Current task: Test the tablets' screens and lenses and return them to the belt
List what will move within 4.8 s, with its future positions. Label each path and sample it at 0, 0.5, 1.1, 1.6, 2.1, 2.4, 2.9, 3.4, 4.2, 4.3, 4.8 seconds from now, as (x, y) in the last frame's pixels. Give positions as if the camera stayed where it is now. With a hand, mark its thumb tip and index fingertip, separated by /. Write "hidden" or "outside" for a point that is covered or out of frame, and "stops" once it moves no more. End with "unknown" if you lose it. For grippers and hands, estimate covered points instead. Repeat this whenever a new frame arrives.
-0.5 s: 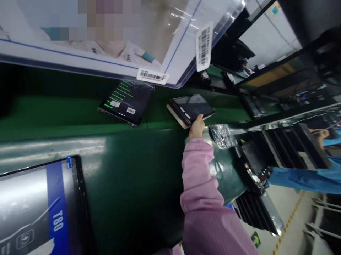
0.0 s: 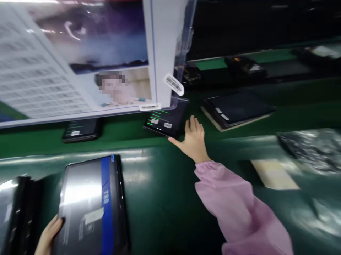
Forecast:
tablet with blue T80 film: hidden hidden (41, 131) (56, 129) stops
film-wrapped tablet with two bottom labels: (166, 118) (175, 117) (181, 114) (180, 116) (174, 151) (170, 172) (168, 174) (162, 192) stops
film-wrapped tablet with top and bottom labels: (82, 130) (82, 130) (82, 130) (82, 130) (101, 120) (102, 118) (110, 130) (88, 216) (95, 210) (94, 211) (96, 214)
right hand: (169, 136)/(186, 120) (171, 132)/(187, 119) (182, 124)/(196, 112) (195, 127)/(199, 118) unknown

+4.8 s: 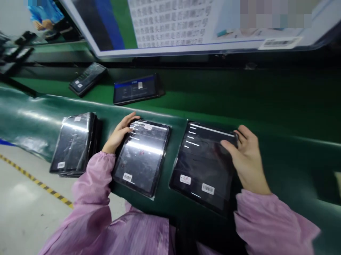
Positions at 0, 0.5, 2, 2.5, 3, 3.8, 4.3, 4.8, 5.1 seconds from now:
left hand: (132, 130)/(135, 113) (132, 131)/(134, 115) (162, 135)/(167, 119) (162, 134)/(168, 121) unknown
right hand: (219, 141)/(238, 127) (223, 146)/(241, 134) (234, 147)/(232, 142) (236, 148)/(231, 142) (231, 153)/(233, 141) (233, 157)/(239, 141) (229, 153)/(238, 139) (231, 153)/(239, 141) (221, 161)/(242, 139)

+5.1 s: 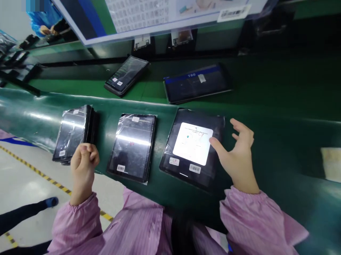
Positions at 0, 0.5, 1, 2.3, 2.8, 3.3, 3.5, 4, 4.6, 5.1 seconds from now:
left hand: (87, 144)/(90, 154) (119, 144)/(113, 134) (124, 143)/(114, 128) (124, 164)/(108, 141) (120, 157)/(116, 140) (149, 167)/(150, 147) (160, 174)/(161, 152) (164, 179)/(161, 155) (168, 181)/(165, 157) (167, 181)/(166, 155)
right hand: (209, 141)/(228, 120) (194, 145)/(226, 118) (195, 155)/(228, 132) (194, 147)/(229, 128) (214, 132)/(224, 125) (222, 136)/(223, 129) (221, 138)/(222, 130) (220, 137)/(223, 133) (220, 140)/(225, 132) (203, 144)/(226, 129)

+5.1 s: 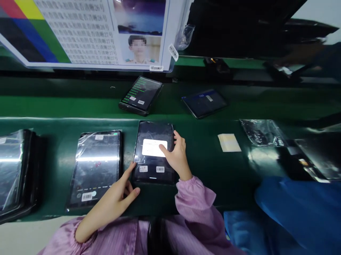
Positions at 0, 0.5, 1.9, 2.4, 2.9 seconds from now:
film-wrapped tablet with two bottom labels: (155, 152) (154, 151) (71, 108) (41, 140) (82, 129)
left hand: (138, 186)/(134, 162) (135, 182)/(131, 156) (105, 182)/(46, 166) unknown
right hand: (161, 145)/(173, 131) (172, 134)/(165, 132) (146, 113)/(119, 95) (151, 120)/(119, 98) (151, 115)/(131, 99)

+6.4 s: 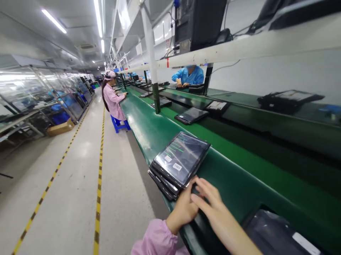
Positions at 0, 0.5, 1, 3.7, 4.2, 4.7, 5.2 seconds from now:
film-wrapped tablet with top and bottom labels: (282, 237) (279, 237) outside hidden outside stops
left hand: (203, 197)/(201, 180) outside/(244, 229) (234, 247)/(228, 222) unknown

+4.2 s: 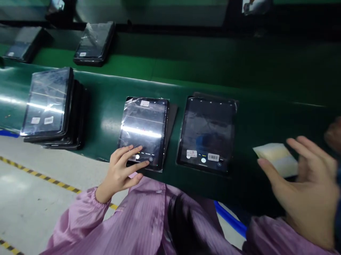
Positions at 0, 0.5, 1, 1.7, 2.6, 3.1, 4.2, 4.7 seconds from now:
film-wrapped tablet with top and bottom labels: (144, 132) (144, 132) (144, 132) (144, 132) (141, 129) (142, 132) (137, 145) (137, 145)
white and yellow foam block: (277, 159) (269, 156) (252, 140) (251, 138) (175, 130) (174, 130) (259, 161) (274, 164)
left hand: (142, 170)/(148, 163) (162, 168)/(171, 164) (197, 179)/(202, 168) (122, 145)/(109, 124) (129, 152)/(116, 130) (134, 151)/(116, 129) (158, 124)/(166, 115) (175, 110)/(172, 115)
right hand: (261, 156)/(290, 134) (259, 156)/(276, 149) (242, 148)/(260, 137) (231, 144)/(259, 136) (173, 136)/(180, 130) (172, 137)/(178, 130) (253, 160)/(267, 145) (230, 119)/(244, 109)

